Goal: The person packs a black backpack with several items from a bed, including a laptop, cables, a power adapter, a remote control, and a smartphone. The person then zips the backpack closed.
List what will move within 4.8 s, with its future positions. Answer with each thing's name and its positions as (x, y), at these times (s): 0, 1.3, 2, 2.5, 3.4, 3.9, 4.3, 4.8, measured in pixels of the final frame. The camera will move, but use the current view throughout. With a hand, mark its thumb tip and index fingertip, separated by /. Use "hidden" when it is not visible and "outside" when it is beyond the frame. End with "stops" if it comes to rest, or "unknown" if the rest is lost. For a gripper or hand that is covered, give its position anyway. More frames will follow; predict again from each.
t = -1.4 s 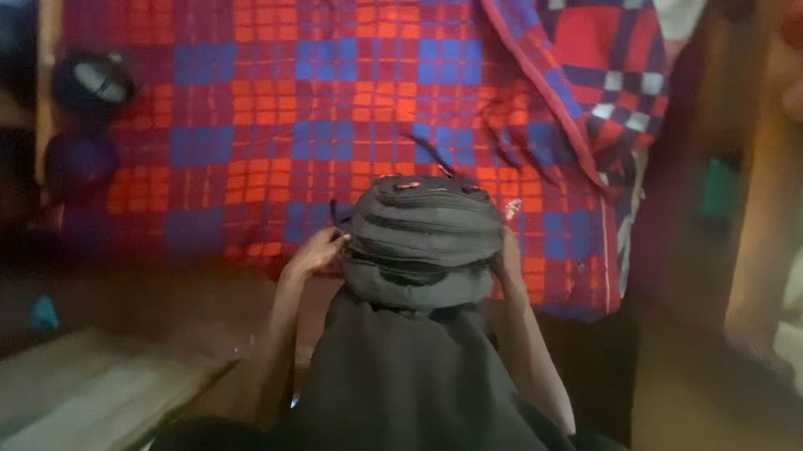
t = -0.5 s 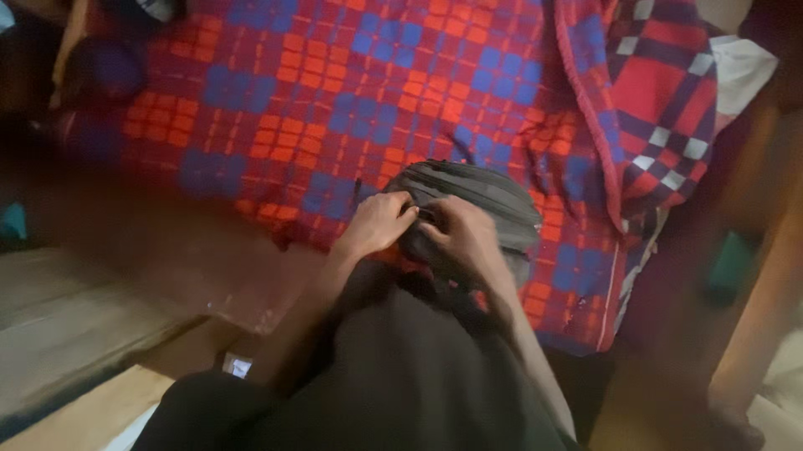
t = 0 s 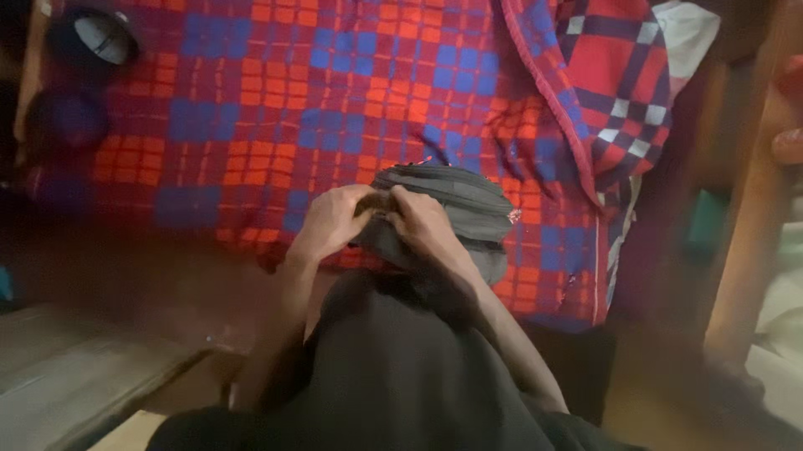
black backpack with red buckles: (442, 220) (459, 210) (465, 199) (431, 92) (382, 162) (391, 169) (400, 173) (379, 155)
left hand: (374, 208)/(377, 200) (457, 267)/(453, 238) (444, 229)/(442, 201) (428, 147)/(427, 138) (380, 263)/(377, 253) (334, 218)/(332, 221) (359, 244)/(361, 248) (338, 217)/(306, 212)
right hand: (390, 210)/(395, 200) (516, 239)/(524, 242) (512, 229)/(515, 227) (488, 282)/(485, 286) (472, 250)/(470, 252) (425, 202)/(436, 200) (440, 198)/(450, 194) (430, 178)/(433, 188)

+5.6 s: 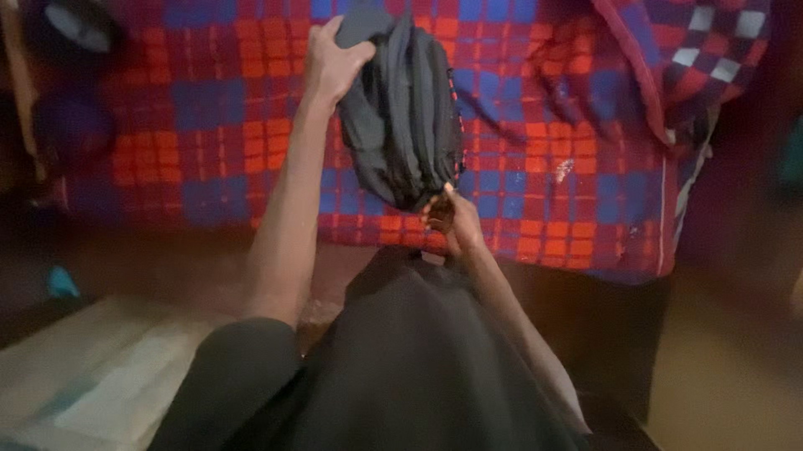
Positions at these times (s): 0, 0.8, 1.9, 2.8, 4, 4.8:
black backpack with red buckles: (399, 110) (399, 106) (410, 113) (400, 104) (384, 85) (368, 90)
left hand: (365, 51)/(352, 27) (348, 41)/(339, 33) (380, 88)/(353, 55) (381, 117)/(337, 77) (415, 146)/(350, 105) (409, 146)/(354, 112)
right hand: (452, 190)/(435, 205) (446, 191)/(453, 181) (451, 187)/(450, 192) (453, 103)/(454, 127) (432, 27)/(442, 22) (407, 53)/(403, 49)

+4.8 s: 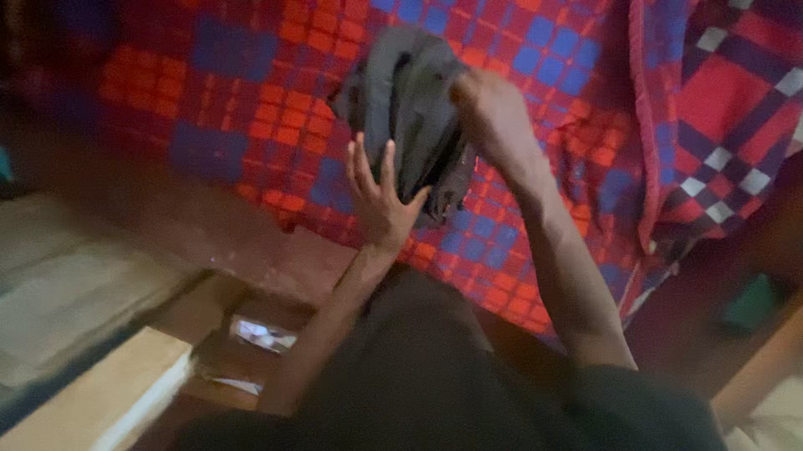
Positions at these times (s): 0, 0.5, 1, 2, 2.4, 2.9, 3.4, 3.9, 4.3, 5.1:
black backpack with red buckles: (412, 123) (418, 115) (419, 121) (433, 136) (439, 134) (422, 134) (435, 136) (444, 142) (443, 165) (465, 179)
small flat red and black case: hidden hidden hidden hidden hidden hidden hidden (473, 154) (489, 190) (581, 303)
left hand: (427, 188)/(392, 142) (403, 180)/(400, 141) (419, 189)/(398, 147) (409, 186)/(395, 147) (416, 183)/(416, 148) (407, 181)/(413, 154) (409, 186)/(416, 155) (421, 195)/(427, 154) (429, 204)/(432, 159) (433, 198)/(430, 148)
right hand: (462, 105)/(461, 99) (499, 63)/(502, 66) (503, 96)/(503, 95) (538, 183)/(546, 173) (505, 159)/(506, 140) (439, 183)/(442, 157) (465, 163)/(468, 164) (470, 166)/(479, 164) (517, 210)/(512, 209) (612, 337)/(615, 335)

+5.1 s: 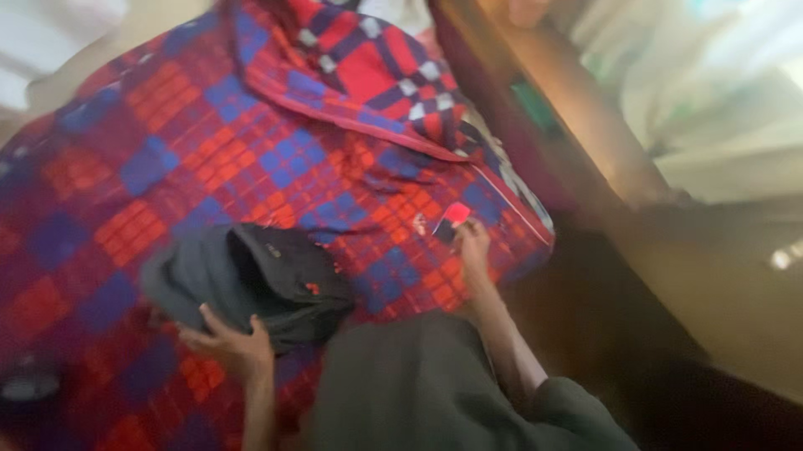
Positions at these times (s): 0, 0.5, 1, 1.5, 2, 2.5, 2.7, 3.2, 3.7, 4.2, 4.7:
black backpack with red buckles: (251, 286) (258, 271) (255, 276) (228, 299) (182, 315) (184, 311) (195, 301) (147, 332) (145, 335) (145, 338) (162, 330)
small flat red and black case: (452, 222) (611, 172) (631, 165) stops
left hand: (253, 316)/(199, 305) (254, 305)/(204, 294) (254, 312)/(204, 300) (235, 323)/(184, 310) (227, 339)/(168, 337) (214, 352)/(149, 354) (213, 354)/(152, 352) (194, 361)/(155, 353) (186, 369)/(148, 357) (189, 361)/(145, 354) (199, 356)/(158, 345)
right hand: (455, 223)/(459, 218) (630, 168)/(642, 163) (634, 166)/(643, 160) (385, 236)/(383, 230) (247, 335)/(231, 330) (283, 331)/(267, 318) (288, 321)/(284, 309) (269, 285)/(278, 273) (274, 271)/(283, 262) (262, 284)/(270, 274) (249, 319)/(246, 309)

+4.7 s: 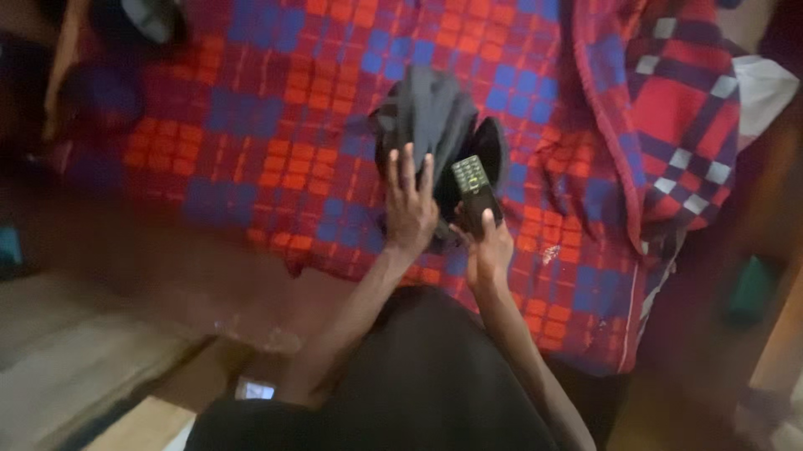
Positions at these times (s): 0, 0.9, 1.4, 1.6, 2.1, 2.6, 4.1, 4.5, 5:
black backpack with red buckles: (433, 144) (465, 183) (531, 202) (521, 201) (526, 203) (503, 186) (460, 147) (458, 150) (452, 146)
black keypad phone: (477, 194) (663, 323) (800, 421) outside (794, 385) (795, 364) (795, 364) (795, 364) hidden
left hand: (420, 188)/(425, 152) (440, 206)/(427, 164) (497, 220)/(502, 181) (493, 219)/(500, 181) (500, 225)/(508, 182) (491, 206)/(491, 170) (442, 204)/(445, 177) stops
right hand: (488, 211)/(482, 197) (749, 363)/(746, 352) outside outside outside (660, 271)/(664, 266) (515, 181)/(511, 178) (477, 179)/(479, 181) (458, 182)/(460, 185)

